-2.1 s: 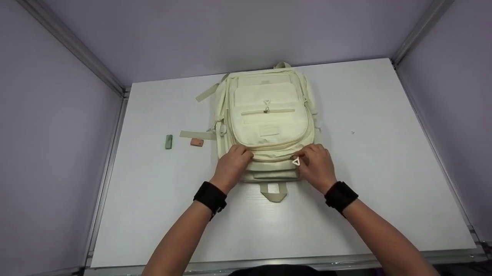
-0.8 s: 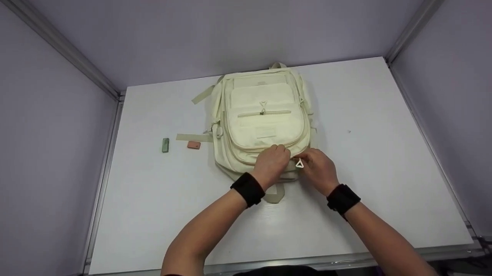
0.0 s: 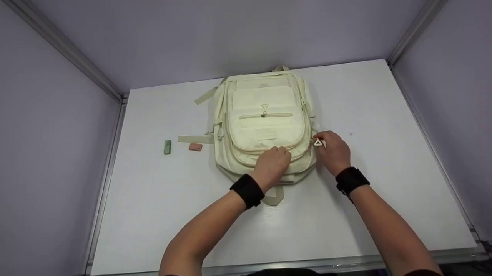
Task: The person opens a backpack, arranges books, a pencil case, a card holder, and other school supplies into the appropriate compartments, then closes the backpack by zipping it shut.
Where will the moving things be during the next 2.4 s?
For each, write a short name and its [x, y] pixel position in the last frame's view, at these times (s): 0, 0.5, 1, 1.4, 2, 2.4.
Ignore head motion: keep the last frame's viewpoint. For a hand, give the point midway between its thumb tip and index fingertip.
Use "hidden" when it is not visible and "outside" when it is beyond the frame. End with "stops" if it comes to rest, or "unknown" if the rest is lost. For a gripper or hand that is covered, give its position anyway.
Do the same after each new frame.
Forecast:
left hand: [284, 158] [303, 150] stops
right hand: [314, 138] [315, 140] [316, 131] [315, 117] [311, 104] [310, 105]

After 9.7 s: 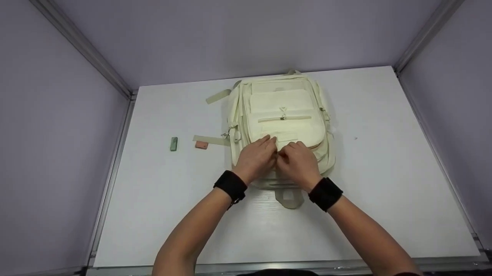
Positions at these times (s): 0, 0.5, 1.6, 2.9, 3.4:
left hand: [275, 149] [274, 149] [252, 148] [253, 149] [247, 139]
right hand: [279, 155] [282, 148] [281, 151] [264, 149] [265, 148]

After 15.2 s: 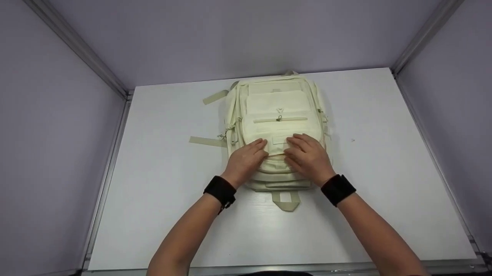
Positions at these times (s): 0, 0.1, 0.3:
left hand: [267, 153] [266, 153] [257, 139]

